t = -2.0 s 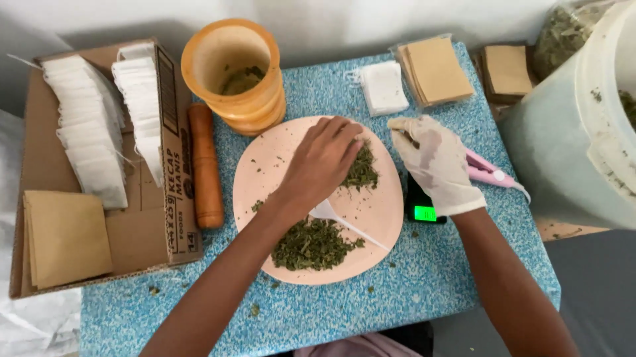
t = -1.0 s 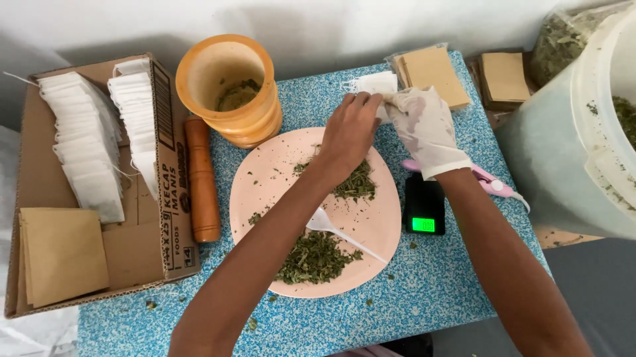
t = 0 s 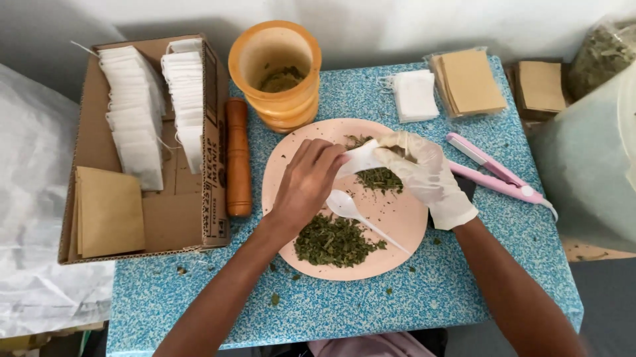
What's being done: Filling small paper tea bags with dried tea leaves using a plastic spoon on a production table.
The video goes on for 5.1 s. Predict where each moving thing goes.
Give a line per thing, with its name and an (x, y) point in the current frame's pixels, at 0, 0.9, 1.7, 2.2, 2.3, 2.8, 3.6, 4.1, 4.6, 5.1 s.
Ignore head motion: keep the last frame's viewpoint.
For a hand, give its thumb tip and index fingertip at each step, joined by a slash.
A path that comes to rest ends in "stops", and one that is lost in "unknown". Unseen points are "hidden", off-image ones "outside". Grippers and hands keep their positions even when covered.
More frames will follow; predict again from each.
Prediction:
white paper tea bag: (360, 159) (353, 166) (318, 148) (316, 145) (315, 144) (326, 166) (338, 181) (326, 164) (327, 163) (333, 168)
left hand: (348, 158)/(347, 156) (328, 170)/(334, 157) (333, 161)/(341, 154) (327, 163)/(335, 157) (329, 163)/(336, 157) (329, 162)/(331, 155) (341, 180)/(342, 160) (325, 168)/(325, 148) (327, 167)/(324, 150) (331, 170)/(331, 154)
right hand: (381, 152)/(380, 141) (378, 157)/(379, 150) (340, 171)/(347, 153) (352, 161)/(359, 149) (344, 165)/(359, 154) (341, 189)/(334, 163) (350, 171)/(350, 153) (371, 156)/(368, 134) (331, 181)/(340, 171) (349, 200)/(340, 179)

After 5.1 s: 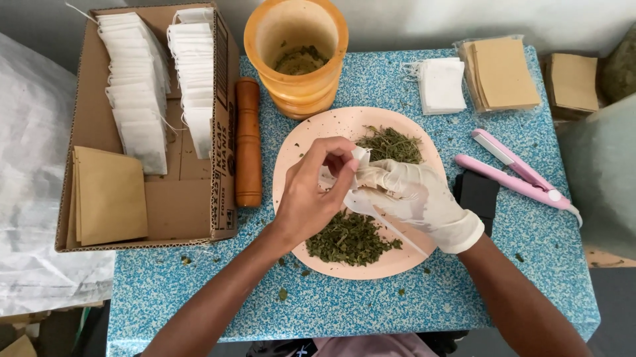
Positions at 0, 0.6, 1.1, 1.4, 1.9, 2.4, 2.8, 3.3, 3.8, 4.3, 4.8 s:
white paper tea bag: (356, 164) (361, 155) (363, 153) (361, 147) (362, 147) (359, 170) (367, 167) (356, 174) (360, 172) (370, 162) (366, 161)
left hand: (354, 165)/(355, 149) (336, 141)/(322, 120) (347, 158)/(325, 124) (334, 147)/(330, 126) (343, 153)/(329, 124) (346, 156)/(338, 131) (357, 171)/(362, 168) (364, 176)/(357, 164) (357, 176)/(353, 171) (362, 175)/(351, 149) (347, 165)/(339, 167)
right hand: (368, 196)/(358, 173) (386, 170)/(382, 152) (378, 162)/(381, 149) (376, 162)/(383, 147) (375, 169)/(379, 153) (374, 163)/(373, 166) (375, 170)/(366, 159) (381, 169)/(373, 167) (375, 160)/(368, 164) (379, 148)/(370, 153) (388, 147)/(388, 152)

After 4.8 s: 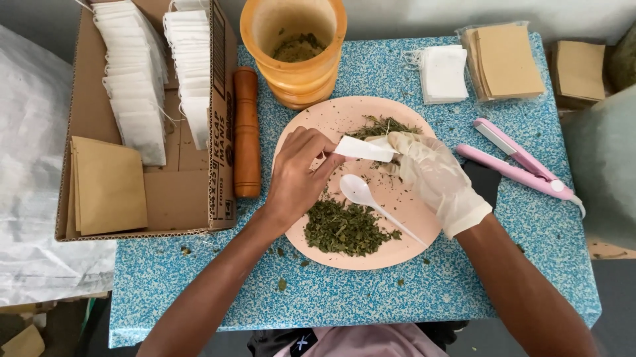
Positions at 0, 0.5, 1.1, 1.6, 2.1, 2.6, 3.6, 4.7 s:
white paper tea bag: (364, 150) (363, 150) (364, 148) (364, 149) (368, 146) (356, 152) (355, 154) (349, 147)
stack of empty white tea bags: (443, 74) (443, 74) (443, 74) (443, 74) (443, 74) (443, 74) (425, 63) (418, 69)
left hand: (344, 153)/(336, 156) (344, 155)/(335, 154) (349, 154)/(344, 146) (348, 155)/(338, 158) (345, 153)/(348, 126) (344, 156)/(354, 152) (351, 161)/(352, 156) (345, 150)/(348, 146)
right hand: (386, 135)/(386, 140) (384, 135)/(386, 142) (387, 135)/(389, 142) (382, 130)/(384, 141) (391, 131)/(390, 144) (415, 106)/(430, 89) (418, 93)/(429, 83) (391, 139)/(386, 117)

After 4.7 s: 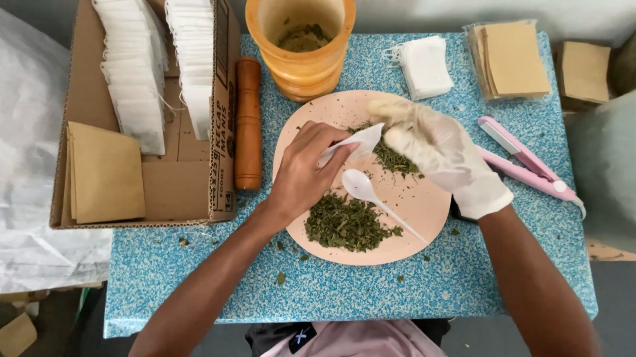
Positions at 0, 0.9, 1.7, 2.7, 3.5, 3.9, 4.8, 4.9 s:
white paper tea bag: (356, 143) (364, 141) (369, 138) (349, 145) (348, 149) (356, 153) stops
left hand: (351, 145)/(355, 141) (339, 141)/(339, 120) (352, 150)/(346, 128) (356, 157)/(357, 138) (353, 150)/(351, 146) (368, 160)/(365, 146) (365, 163)/(360, 144) (368, 164)/(362, 138)
right hand: (398, 136)/(394, 113) (391, 144)/(395, 133) (386, 143)/(389, 129) (384, 151)/(381, 138) (370, 170)/(369, 144) (365, 173)/(367, 156) (374, 159)/(376, 148) (377, 161)/(380, 151)

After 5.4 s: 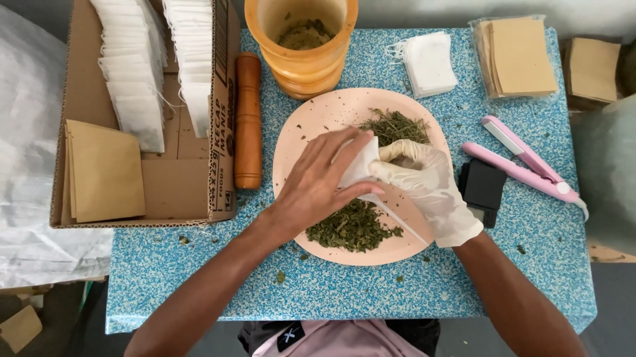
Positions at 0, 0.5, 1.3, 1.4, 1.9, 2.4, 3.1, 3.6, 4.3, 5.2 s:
white paper tea bag: (361, 163) (361, 164) (367, 166) (367, 166) (368, 164) (349, 149) (330, 153) (331, 161) (335, 163) (338, 164)
white plastic spoon: (381, 203) (381, 203) (381, 203) (381, 203) (381, 203) (381, 203) (385, 184) (392, 169) (429, 173) (399, 181)
left hand: (377, 187)/(373, 136) (378, 188)/(372, 132) (373, 183)/(381, 146) (374, 183)/(381, 148) (370, 180)/(376, 141) (359, 166)/(353, 121) (345, 168)/(336, 122) (343, 175)/(340, 132) (349, 186)/(335, 135) (350, 183)/(345, 135)
right hand: (370, 168)/(375, 157) (388, 153)/(379, 161) (372, 166)/(371, 155) (369, 170)/(371, 156) (373, 170)/(375, 155) (388, 223)/(393, 205) (384, 192)/(370, 176) (389, 211)/(384, 181) (437, 151)/(424, 168) (410, 161)/(395, 176)

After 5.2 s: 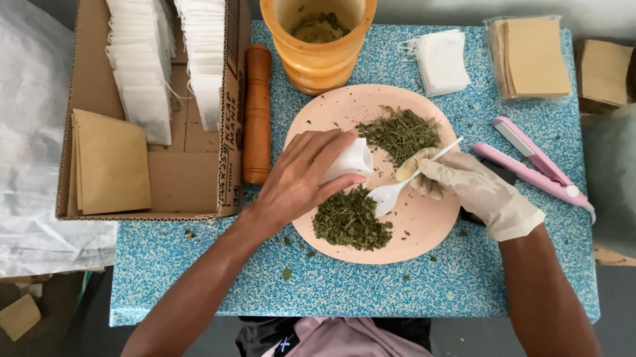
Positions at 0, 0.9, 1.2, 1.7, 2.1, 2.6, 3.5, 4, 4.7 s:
white paper tea bag: (351, 161) (359, 172) (361, 173) (357, 162) (351, 155) (354, 156) (358, 168) (351, 158) (343, 147)
white plastic spoon: (409, 179) (427, 155) (420, 157) (451, 150) (399, 169) (410, 169) (416, 159) (407, 193) (394, 186)
left hand: (361, 181)/(359, 132) (371, 197)/(364, 151) (373, 205)/(363, 148) (362, 180)/(357, 141) (357, 176)/(353, 128) (355, 177)/(355, 131) (362, 189)/(366, 148) (358, 177)/(359, 135) (346, 162)/(344, 122)
right hand: (421, 160)/(405, 174) (455, 142)/(430, 145) (427, 157)/(408, 150) (469, 150)/(446, 148) (416, 157)/(401, 161) (424, 150)/(412, 159) (426, 153)/(415, 157) (412, 213)/(410, 197) (408, 177)/(393, 177)

